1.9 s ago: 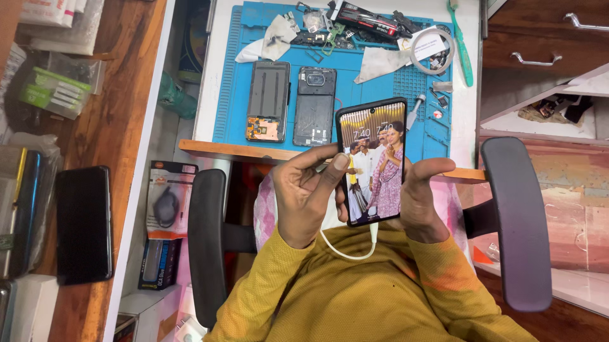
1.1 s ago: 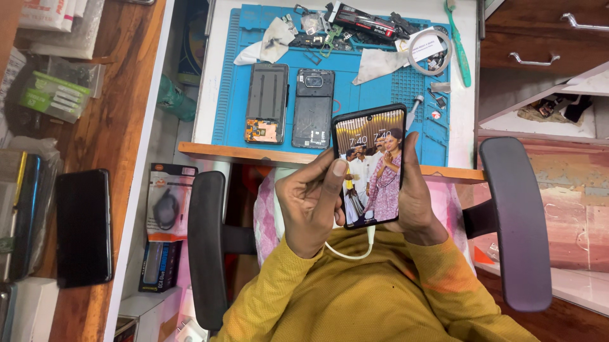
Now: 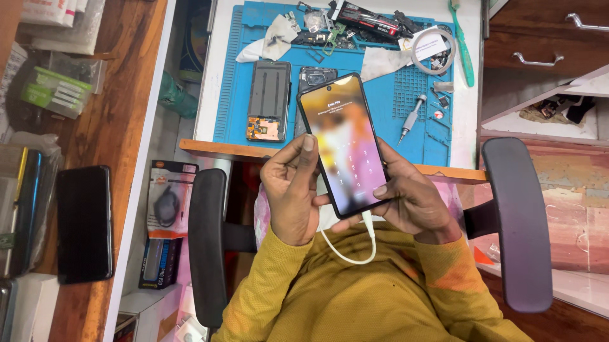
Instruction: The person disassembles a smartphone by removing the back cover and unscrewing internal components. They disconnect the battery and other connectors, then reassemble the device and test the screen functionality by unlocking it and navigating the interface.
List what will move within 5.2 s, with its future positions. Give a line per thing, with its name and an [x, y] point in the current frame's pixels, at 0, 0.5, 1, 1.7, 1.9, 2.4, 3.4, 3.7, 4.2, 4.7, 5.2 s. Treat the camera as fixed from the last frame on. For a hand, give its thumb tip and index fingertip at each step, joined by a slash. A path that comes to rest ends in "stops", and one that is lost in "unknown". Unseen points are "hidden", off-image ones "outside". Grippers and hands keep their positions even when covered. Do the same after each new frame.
smartphone with exposed internals: [344, 147] [345, 149] [346, 148] [347, 151] [346, 154] [331, 140] [340, 144] [328, 222] [339, 255] [338, 137] [342, 126]
white charging cable: [352, 261] [348, 257] [350, 262] [349, 243] [348, 254] [336, 235] [336, 236] [333, 213] [326, 169] [334, 217] [340, 211]
left hand: [310, 141]/[323, 139] [315, 145]/[321, 137] [316, 143]/[325, 135] [325, 150]/[330, 138] [321, 149]/[323, 136] [307, 143]/[301, 124] [315, 150]/[314, 133] [304, 211]/[311, 194] [302, 221]/[319, 226] [315, 140]/[311, 122] [327, 135]/[315, 110]
right hand: [383, 195]/[358, 133] [384, 192]/[360, 132] [386, 186]/[350, 128] [378, 179]/[353, 130] [363, 190]/[355, 136] [329, 200]/[333, 194] [341, 194]/[341, 194] [352, 200]/[360, 184] [361, 201]/[374, 194] [332, 184]/[333, 187] [340, 177]/[345, 166]

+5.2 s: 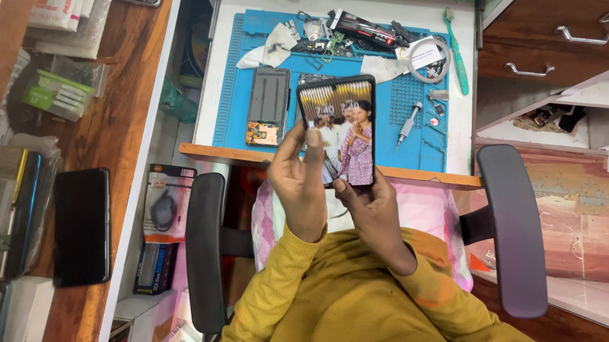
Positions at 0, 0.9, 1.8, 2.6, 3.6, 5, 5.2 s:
smartphone with exposed internals: [340, 131] [240, 76] [374, 105] stops
white charging cable: [338, 215] [289, 205] [284, 257] stops
silver precision screwdriver: [408, 124] [408, 124] [427, 120] [417, 122] [403, 125] [411, 122] [412, 124]
left hand: [325, 140]/[313, 116] [259, 92]/[249, 64] [390, 111]/[352, 56] [376, 132]/[377, 99] [376, 152]/[379, 129] [380, 153]/[378, 132] [378, 149]/[376, 138]
right hand: [338, 182]/[343, 171] [325, 223]/[316, 212] [421, 120]/[442, 95] [410, 127]/[427, 88] [410, 127]/[400, 96] [408, 124]/[426, 92] [414, 124]/[434, 90]

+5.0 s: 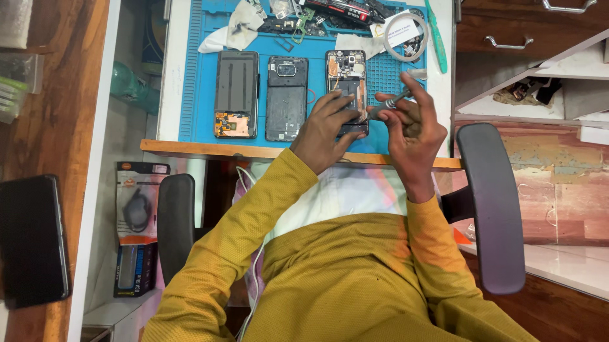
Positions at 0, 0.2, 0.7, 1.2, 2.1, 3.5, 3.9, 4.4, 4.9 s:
silver precision screwdriver: [386, 105] [388, 107] [380, 111] [379, 115] [388, 114] [370, 115] [371, 122] stops
left hand: [360, 138]/[357, 116] [358, 134]/[355, 122] [355, 143]/[354, 120] [354, 143]/[354, 120] [358, 143]/[357, 124] [300, 109]/[283, 105] [289, 98]/[282, 94] [289, 97]/[282, 93] [349, 144]/[342, 130]
right hand: [386, 107]/[404, 71] [393, 106]/[412, 69] [379, 112]/[389, 79] [392, 121]/[383, 88] [382, 116]/[404, 82] [385, 126]/[368, 98] [381, 125]/[375, 96] [383, 126]/[373, 99] [374, 121]/[396, 86]

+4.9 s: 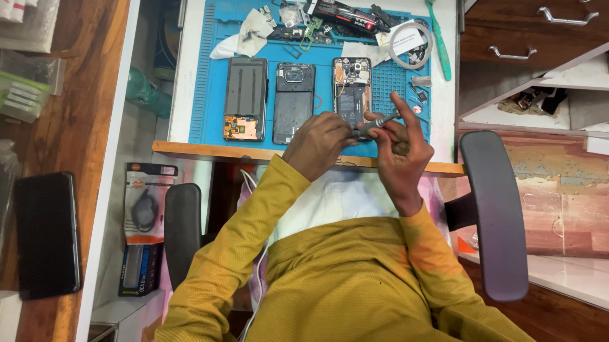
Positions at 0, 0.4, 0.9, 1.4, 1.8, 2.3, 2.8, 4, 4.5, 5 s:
silver precision screwdriver: [377, 123] [369, 119] [362, 121] [361, 120] [363, 125] [362, 123] [358, 117] [354, 118] [361, 115] [359, 117]
left hand: [353, 147]/[346, 134] [304, 113]/[290, 110] [293, 112]/[280, 104] [333, 145]/[329, 127] [347, 148]/[345, 132] [348, 141]/[349, 130] [301, 115]/[295, 110] [334, 147]/[330, 131] [334, 139]/[329, 131] [333, 144]/[331, 135]
right hand: [377, 124]/[399, 91] [368, 122]/[381, 89] [355, 127]/[357, 104] [381, 129]/[360, 104] [377, 127]/[366, 103] [362, 125]/[370, 98] [358, 123]/[367, 86] [374, 128]/[355, 103] [363, 120]/[376, 86] [363, 120]/[373, 83]

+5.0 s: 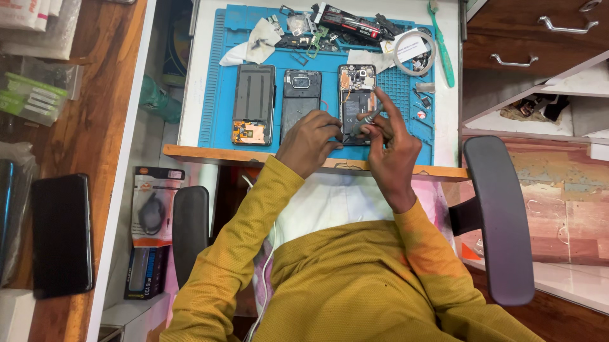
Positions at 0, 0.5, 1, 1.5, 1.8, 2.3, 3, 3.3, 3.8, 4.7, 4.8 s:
silver precision screwdriver: [365, 121] [353, 129] [360, 123] [362, 118] [355, 122] [359, 119] [364, 117] [391, 116] [376, 120] [375, 118] [379, 123]
left hand: [339, 147]/[337, 138] [338, 147]/[338, 136] [341, 146]/[340, 138] [298, 117]/[292, 112] [294, 119]/[286, 115] [319, 132]/[313, 122] [343, 141]/[339, 133] [318, 125]/[309, 119] [299, 121]/[287, 115] [329, 136]/[321, 130] [330, 137]/[323, 130]
right hand: [369, 124]/[379, 87] [361, 141]/[348, 118] [363, 130]/[370, 94] [360, 125]/[370, 89] [345, 128]/[357, 99] [374, 135]/[357, 97] [369, 121]/[386, 87] [393, 122]/[409, 86] [368, 123]/[379, 97] [384, 128]/[380, 96] [396, 131]/[385, 96]

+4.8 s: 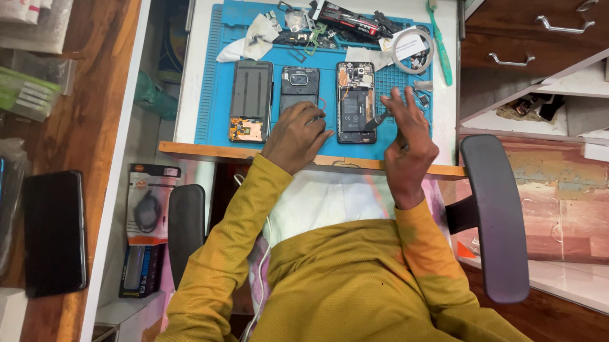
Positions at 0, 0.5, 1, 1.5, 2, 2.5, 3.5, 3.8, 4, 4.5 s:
silver precision screwdriver: [378, 121] [377, 117] [390, 114] [395, 115] [391, 122] [391, 117] [423, 110] [404, 106] [400, 107] [400, 119]
small black speaker cover: [356, 138] [356, 138] [356, 138] [368, 138] [368, 138] [367, 138] [306, 113] stops
left hand: [329, 134]/[321, 127] [339, 141]/[334, 132] [356, 146]/[350, 131] [357, 142]/[354, 131] [348, 142]/[353, 128] [351, 142]/[353, 126] [304, 116]/[300, 106] [302, 116]/[297, 109] stops
right hand: [395, 129]/[384, 93] [383, 124]/[384, 94] [389, 117]/[409, 86] [395, 119]/[405, 88] [402, 126]/[399, 95] [392, 123]/[405, 93] [419, 100]/[415, 104] [395, 104]/[406, 110] [392, 105]/[405, 105] [334, 130]/[373, 95]

